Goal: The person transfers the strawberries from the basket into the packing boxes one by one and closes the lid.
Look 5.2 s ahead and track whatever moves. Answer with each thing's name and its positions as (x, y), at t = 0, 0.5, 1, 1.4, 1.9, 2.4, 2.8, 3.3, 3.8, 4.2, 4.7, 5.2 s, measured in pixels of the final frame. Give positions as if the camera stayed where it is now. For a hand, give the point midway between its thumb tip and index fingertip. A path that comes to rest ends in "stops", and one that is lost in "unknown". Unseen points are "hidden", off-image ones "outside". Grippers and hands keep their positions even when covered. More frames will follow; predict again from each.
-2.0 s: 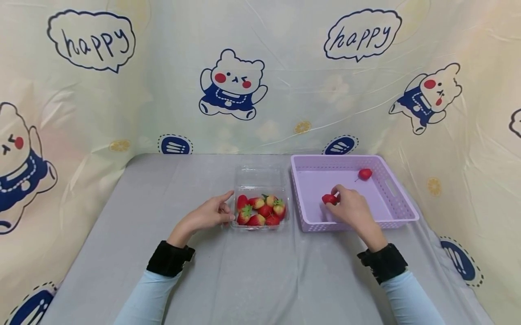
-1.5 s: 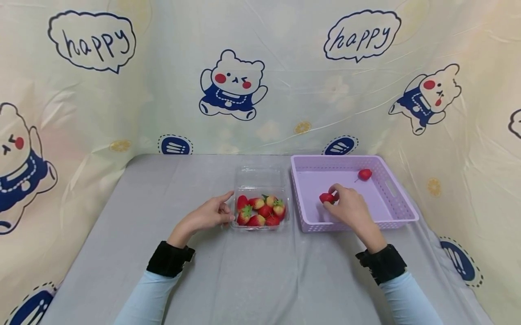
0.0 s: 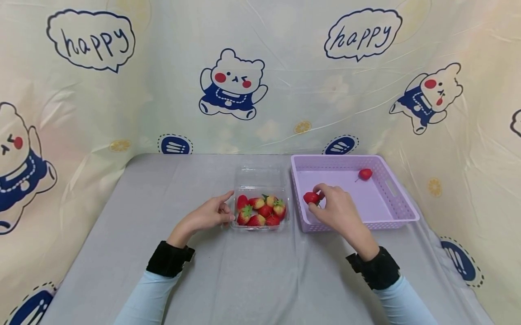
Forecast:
red strawberry: (311, 199) (303, 200) (290, 205) (282, 210) (271, 214) (265, 214) (263, 213) (258, 207) stops
right hand: (304, 200) (295, 203) (283, 208) (275, 213) (264, 215) (258, 216) (256, 216) (253, 212) stops

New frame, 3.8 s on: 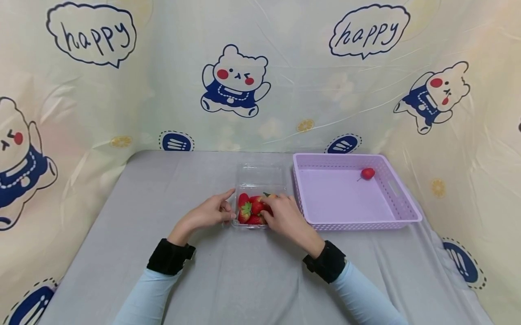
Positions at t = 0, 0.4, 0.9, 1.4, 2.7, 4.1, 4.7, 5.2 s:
right hand: (252, 209) (251, 208) (251, 212) (252, 211) (259, 205) (305, 179) (321, 175) (327, 175)

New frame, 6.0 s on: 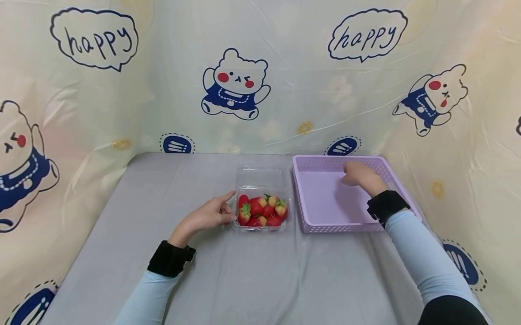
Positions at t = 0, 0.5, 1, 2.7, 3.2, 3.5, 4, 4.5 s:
right hand: (340, 179) (352, 184) (353, 185) unknown

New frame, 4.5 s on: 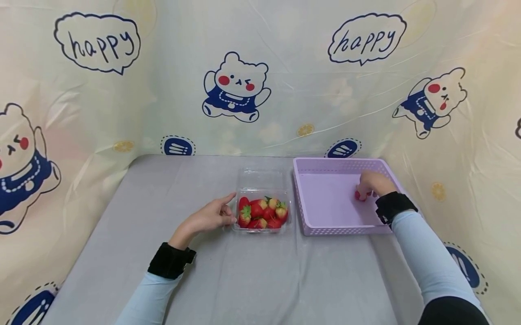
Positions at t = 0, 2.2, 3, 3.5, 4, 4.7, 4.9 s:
red strawberry: (361, 194) (349, 185) (340, 187) (337, 187) (332, 187) (326, 189) (323, 190)
right hand: (357, 196) (344, 187) (331, 185) (328, 184) (323, 186) (315, 190) (313, 192)

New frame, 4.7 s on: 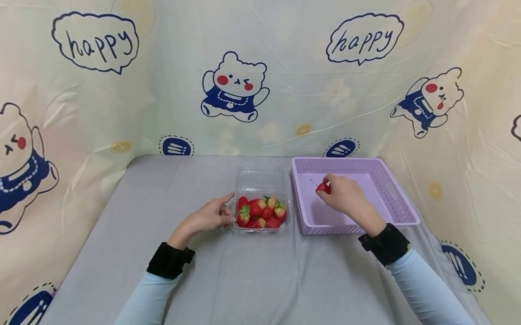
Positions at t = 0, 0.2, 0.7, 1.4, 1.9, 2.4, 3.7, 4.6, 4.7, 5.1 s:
red strawberry: (324, 189) (322, 190) (317, 193) (306, 199) (296, 204) (287, 211) (267, 219) (252, 224) stops
clear plastic clamshell box: (261, 210) (261, 210) (261, 210) (261, 210) (261, 210) (261, 210) (261, 210) (253, 210) (251, 211) (245, 215)
left hand: (227, 207) (228, 207) (227, 207) (227, 207) (227, 207) (227, 207) (227, 207) (222, 207) (219, 207) (210, 211)
right hand: (314, 190) (311, 191) (305, 194) (294, 198) (285, 205) (276, 211) (256, 221) (265, 199) (265, 196) (266, 191)

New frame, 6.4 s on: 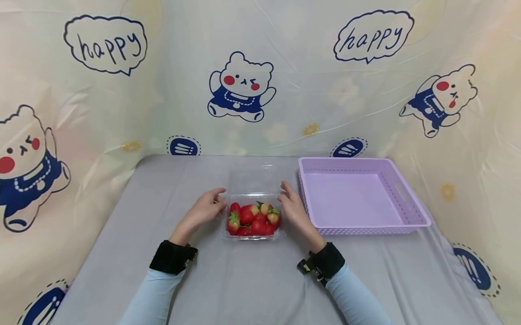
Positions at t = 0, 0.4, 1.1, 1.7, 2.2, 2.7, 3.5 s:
left hand: (218, 196) (218, 195) (217, 196) (216, 196) (216, 202) (218, 211) (218, 208)
right hand: (274, 188) (276, 185) (280, 177) (279, 186) (271, 195) (272, 201) (275, 210)

